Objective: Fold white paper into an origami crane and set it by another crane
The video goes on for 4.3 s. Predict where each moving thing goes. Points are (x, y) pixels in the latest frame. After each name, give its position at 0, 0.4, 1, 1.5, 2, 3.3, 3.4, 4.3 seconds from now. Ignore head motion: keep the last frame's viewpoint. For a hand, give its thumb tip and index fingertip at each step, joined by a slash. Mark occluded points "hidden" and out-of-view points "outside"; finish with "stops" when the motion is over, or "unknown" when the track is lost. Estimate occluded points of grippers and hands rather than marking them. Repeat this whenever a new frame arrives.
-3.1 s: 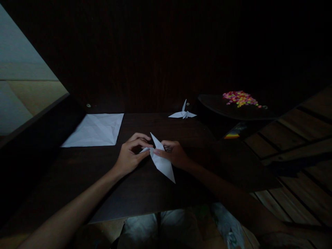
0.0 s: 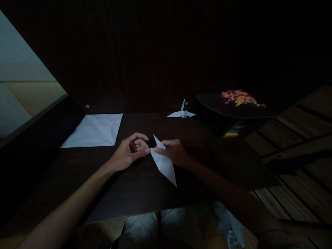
white origami paper crane: (162, 158) (162, 160) (162, 164) (160, 155) (157, 153) (152, 148) (152, 147) (156, 150)
left hand: (150, 152)/(148, 140) (147, 150)/(148, 145) (152, 154)/(148, 157) (149, 146)/(148, 149) (151, 149)/(147, 152) (150, 146)/(147, 141) (150, 145)/(146, 141) (151, 148)/(151, 143)
right hand: (155, 150)/(156, 153) (155, 151)/(155, 154) (153, 156)/(154, 158) (155, 151)/(158, 151) (157, 144)/(157, 147) (158, 145)/(157, 140) (157, 146)/(159, 142) (157, 152)/(156, 149)

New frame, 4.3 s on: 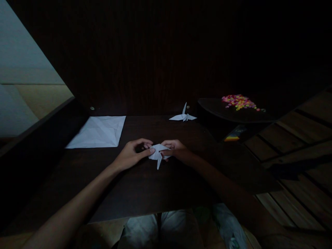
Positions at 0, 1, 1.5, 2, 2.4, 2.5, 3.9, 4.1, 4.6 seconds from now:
left hand: (154, 150)/(153, 145) (154, 149)/(151, 153) (156, 153)/(155, 156) (159, 156)/(158, 160) unknown
right hand: (159, 154)/(158, 151) (164, 142)/(165, 137) (159, 149)/(161, 149) (159, 149)/(160, 153) (160, 149)/(161, 153) (160, 149)/(161, 152) (163, 143)/(165, 149) (164, 142)/(165, 146) (164, 140)/(165, 144)

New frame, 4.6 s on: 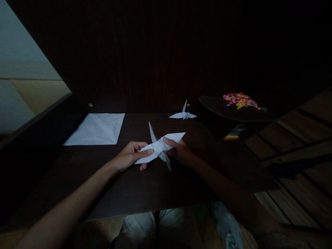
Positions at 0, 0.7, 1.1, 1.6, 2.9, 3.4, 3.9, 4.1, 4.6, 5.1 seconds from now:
white origami paper crane: (159, 147) (159, 148) (159, 149) (158, 147) (157, 142) (158, 140) (158, 142) (158, 140) (153, 132) (157, 130)
left hand: (155, 153)/(151, 157) (156, 154)/(153, 158) (156, 155)/(154, 159) (156, 154)/(151, 159) (148, 142)/(150, 147) (148, 137)/(145, 148) (149, 145)/(151, 147) (148, 143)/(149, 143) (145, 137)/(147, 137) (142, 140)/(144, 142)
right hand: (163, 138)/(164, 142) (163, 137)/(164, 142) (162, 139)/(164, 141) (164, 136)/(166, 141) (169, 131)/(171, 141) (170, 128)/(178, 142) (176, 125)/(176, 138) (176, 125)/(173, 136) (167, 140)/(168, 138) (168, 136)/(168, 138)

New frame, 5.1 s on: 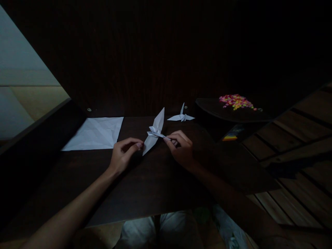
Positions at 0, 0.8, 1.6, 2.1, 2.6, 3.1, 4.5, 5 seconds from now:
white origami paper crane: (155, 133) (152, 145) (153, 147) (153, 147) (153, 146) (152, 147) (153, 152) (153, 153)
left hand: (141, 144)/(143, 146) (145, 148)/(147, 147) (146, 148)/(145, 146) (147, 149)/(147, 148) (146, 149)/(147, 146) (144, 149)/(148, 148) (146, 147)/(144, 149) (143, 141)/(141, 146)
right hand: (166, 139)/(166, 140) (160, 145)/(160, 145) (160, 150)/(159, 150) (161, 151)/(158, 151) (163, 148)/(161, 149) (161, 148)/(160, 148) (158, 149)/(161, 147) (158, 149)/(161, 149)

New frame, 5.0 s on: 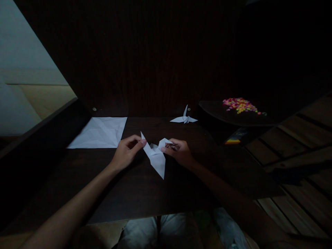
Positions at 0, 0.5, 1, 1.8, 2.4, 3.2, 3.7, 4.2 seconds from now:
left hand: (146, 142)/(144, 146) (148, 144)/(145, 147) (143, 141)/(138, 150) (137, 137)/(143, 148) (149, 150)/(147, 152) (150, 150)/(149, 152) (151, 151)/(149, 153) (150, 149)/(148, 148)

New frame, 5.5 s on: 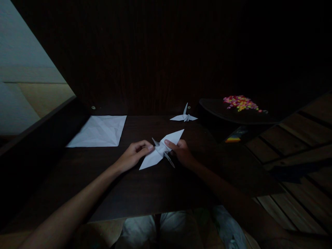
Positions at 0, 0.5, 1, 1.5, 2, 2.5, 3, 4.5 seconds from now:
left hand: (154, 148)/(153, 153) (157, 160)/(154, 164) (155, 156)/(150, 161) (157, 155)/(152, 160) (157, 155)/(152, 159) stops
right hand: (164, 141)/(167, 149) (163, 148)/(167, 155) (164, 146)/(170, 154) (163, 146)/(170, 152) (163, 146)/(172, 154) (163, 147)/(171, 152) (163, 145)/(171, 150) (163, 146)/(165, 142)

